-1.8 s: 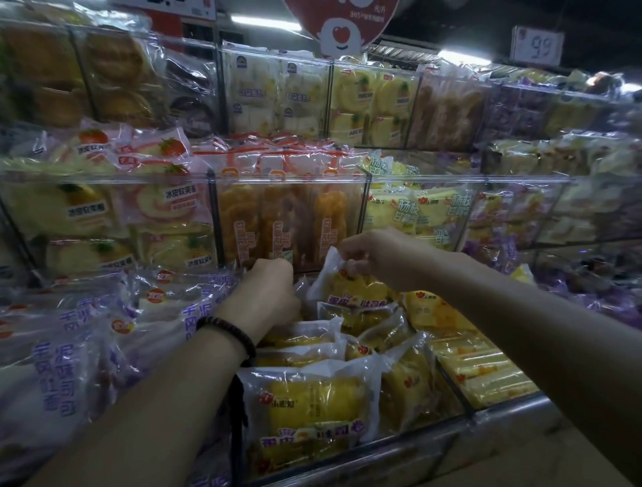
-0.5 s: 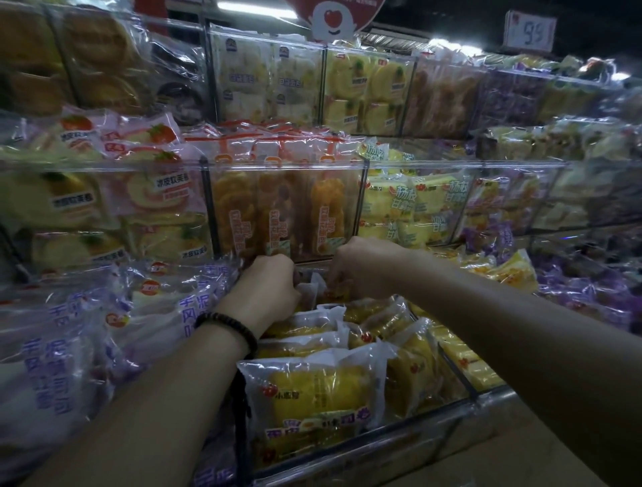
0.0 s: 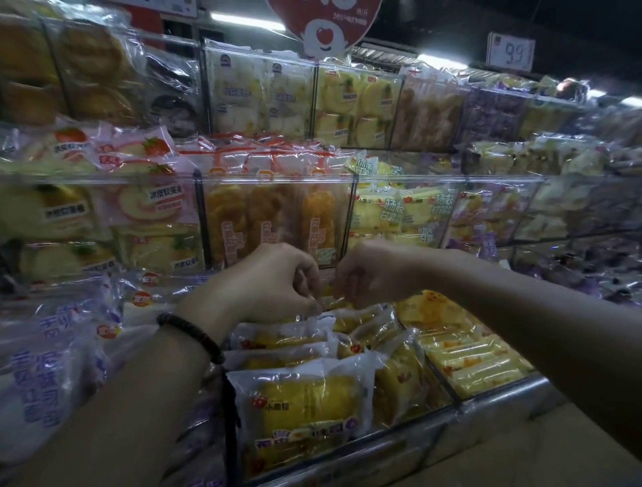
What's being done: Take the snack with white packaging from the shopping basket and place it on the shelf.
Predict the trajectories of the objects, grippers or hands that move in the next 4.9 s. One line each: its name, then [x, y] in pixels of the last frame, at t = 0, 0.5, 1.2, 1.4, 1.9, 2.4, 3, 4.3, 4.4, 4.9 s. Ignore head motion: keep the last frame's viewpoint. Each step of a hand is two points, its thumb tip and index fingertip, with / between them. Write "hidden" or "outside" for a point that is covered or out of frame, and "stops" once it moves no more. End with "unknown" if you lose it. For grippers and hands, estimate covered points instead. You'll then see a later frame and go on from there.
yellow cake in white-edged wrapper: [339, 299] [347, 314] [355, 293] [357, 289] [348, 310] [346, 324] hidden hidden hidden hidden
left hand: [321, 306]/[319, 294] [306, 340]/[296, 325] [295, 326]/[273, 312] [297, 325]/[270, 314] [304, 330]/[272, 323] [302, 328]/[275, 324] [307, 328]/[311, 314] [330, 341]/[310, 342] [325, 341]/[307, 341] [320, 332]/[304, 330]
right hand: [356, 298]/[336, 297] [335, 317]/[326, 309] [357, 284]/[356, 278] [363, 276]/[366, 272] [342, 295]/[322, 287] [341, 306]/[313, 301] [376, 332]/[346, 322] [354, 324]/[327, 306] [357, 326]/[328, 306] [360, 341]/[333, 317]

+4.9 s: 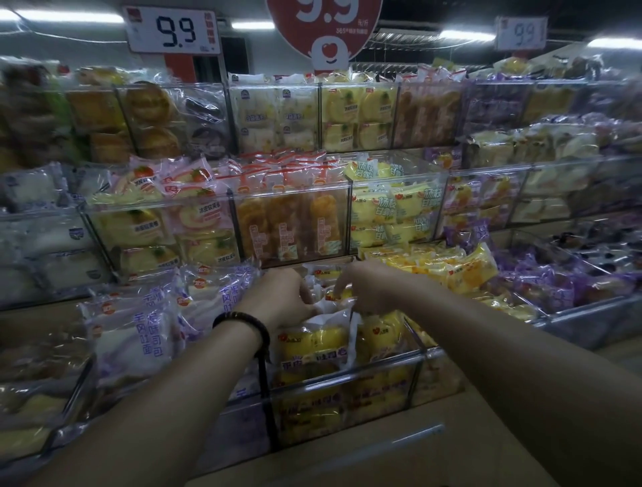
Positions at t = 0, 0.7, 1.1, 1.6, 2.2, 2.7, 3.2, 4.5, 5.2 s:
yellow cake in white-edged wrapper: [381, 333] [366, 329] [357, 324] [358, 328] [380, 326] stops
left hand: [322, 302]/[311, 302] [313, 346]/[325, 314] [303, 339]/[324, 309] [314, 349]/[331, 310] [383, 253]/[381, 256] [393, 247]/[402, 248] [380, 252]/[399, 247] [389, 254]/[411, 253] [398, 259]/[416, 258]
right hand: [353, 308]/[333, 292] [360, 329]/[343, 309] [360, 330]/[346, 305] [362, 331]/[348, 313] [432, 252]/[427, 251] [443, 243]/[431, 240] [432, 244]/[416, 245] [445, 248]/[430, 238] [441, 262]/[431, 257]

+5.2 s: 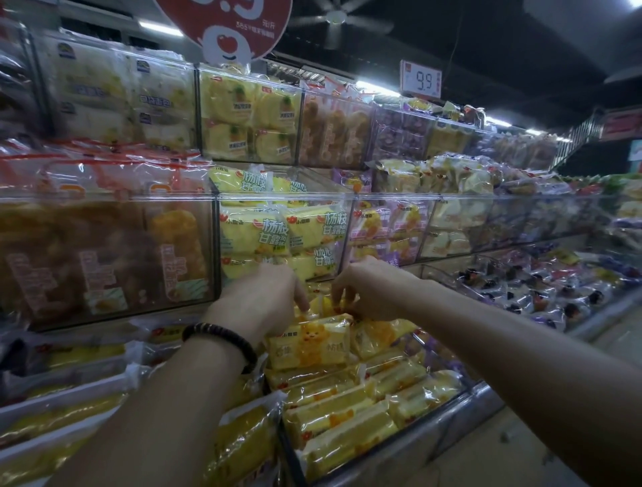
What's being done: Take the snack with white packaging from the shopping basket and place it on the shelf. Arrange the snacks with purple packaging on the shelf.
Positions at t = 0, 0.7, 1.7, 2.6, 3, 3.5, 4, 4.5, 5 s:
left hand: [286, 308]/[311, 306] [311, 327]/[314, 304] [312, 340]/[315, 312] outside [422, 424]/[418, 412] [638, 301]/[559, 322] outside outside/[621, 267] [510, 269]/[490, 276]
right hand: [345, 309]/[332, 302] [373, 316]/[348, 300] [360, 338]/[337, 299] outside [409, 411]/[408, 394] outside outside outside [513, 234]/[506, 241]

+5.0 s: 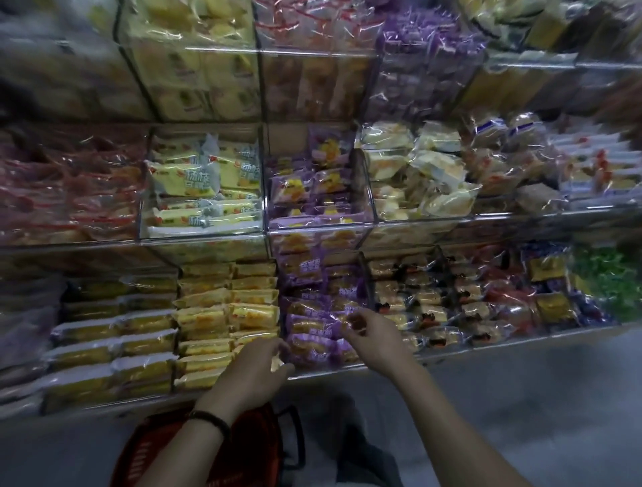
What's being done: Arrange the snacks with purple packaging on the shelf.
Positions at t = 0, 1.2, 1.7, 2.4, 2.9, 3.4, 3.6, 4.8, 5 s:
purple snack packet: hidden [394, 261] [409, 264] stops
left hand: [293, 366]/[292, 357] [317, 298]/[313, 296] [313, 285]/[315, 276] [313, 290]/[309, 286] [303, 275]/[300, 274] [310, 283]/[301, 278] [311, 283]/[302, 277] [320, 309]/[315, 305] [316, 307]/[309, 304]
right hand: [343, 329]/[347, 323] [398, 257]/[408, 263] [402, 273]/[419, 259] [339, 280]/[332, 273] [348, 283]/[341, 268] [334, 283]/[328, 277] [338, 295]/[330, 289] [353, 301]/[342, 300] [349, 301]/[341, 301]

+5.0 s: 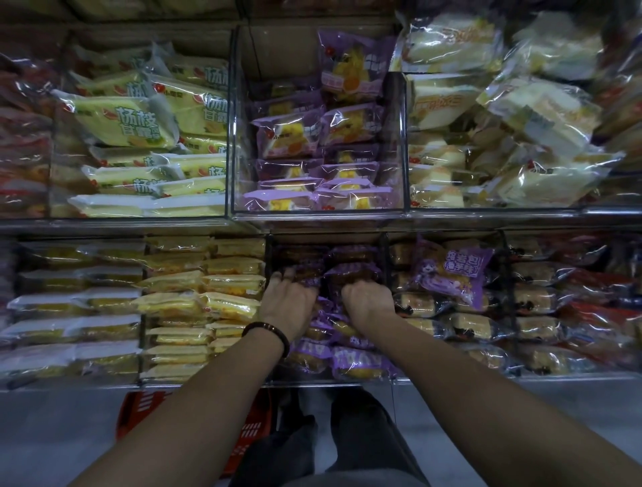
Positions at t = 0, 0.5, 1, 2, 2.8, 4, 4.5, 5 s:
left hand: [315, 306]/[308, 297] [296, 296]/[299, 291] [302, 292]/[307, 291] [298, 324]/[304, 301] [308, 325]/[316, 301] [294, 347]/[302, 328] [295, 350]/[303, 322] [296, 363]/[301, 351]
right hand: [360, 299]/[351, 295] [350, 311]/[347, 275] [352, 298]/[337, 284] [367, 331]/[355, 304] [354, 337]/[341, 294] [355, 342]/[349, 338] [352, 348]/[351, 317] [441, 277]/[455, 272]

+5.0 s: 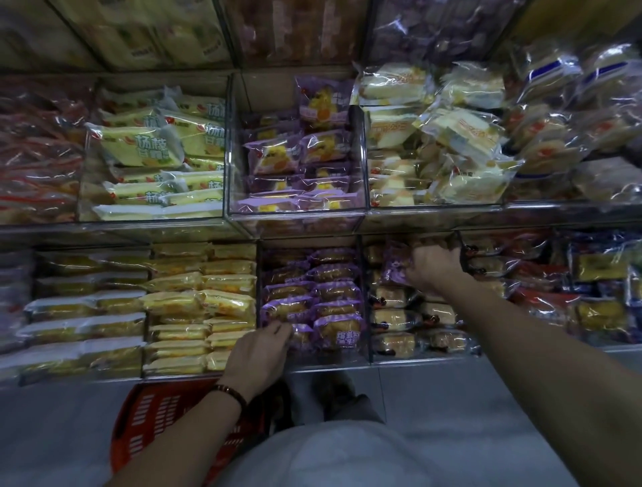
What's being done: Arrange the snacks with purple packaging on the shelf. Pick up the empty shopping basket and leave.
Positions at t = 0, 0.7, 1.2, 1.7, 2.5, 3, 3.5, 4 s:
purple snack packet: [411, 263] [327, 303] [274, 344] [280, 345] [290, 336] [292, 354] stops
left hand: [283, 348]/[287, 337] [276, 343]/[297, 321] [264, 362]/[275, 343] [273, 367]/[286, 338] [281, 344]/[287, 341] [251, 388]/[258, 373] outside outside
right hand: [406, 269]/[418, 265] [344, 326]/[342, 297] [288, 373]/[281, 347] [298, 375]/[290, 348] [301, 351]/[292, 341] [294, 394]/[293, 383] outside outside

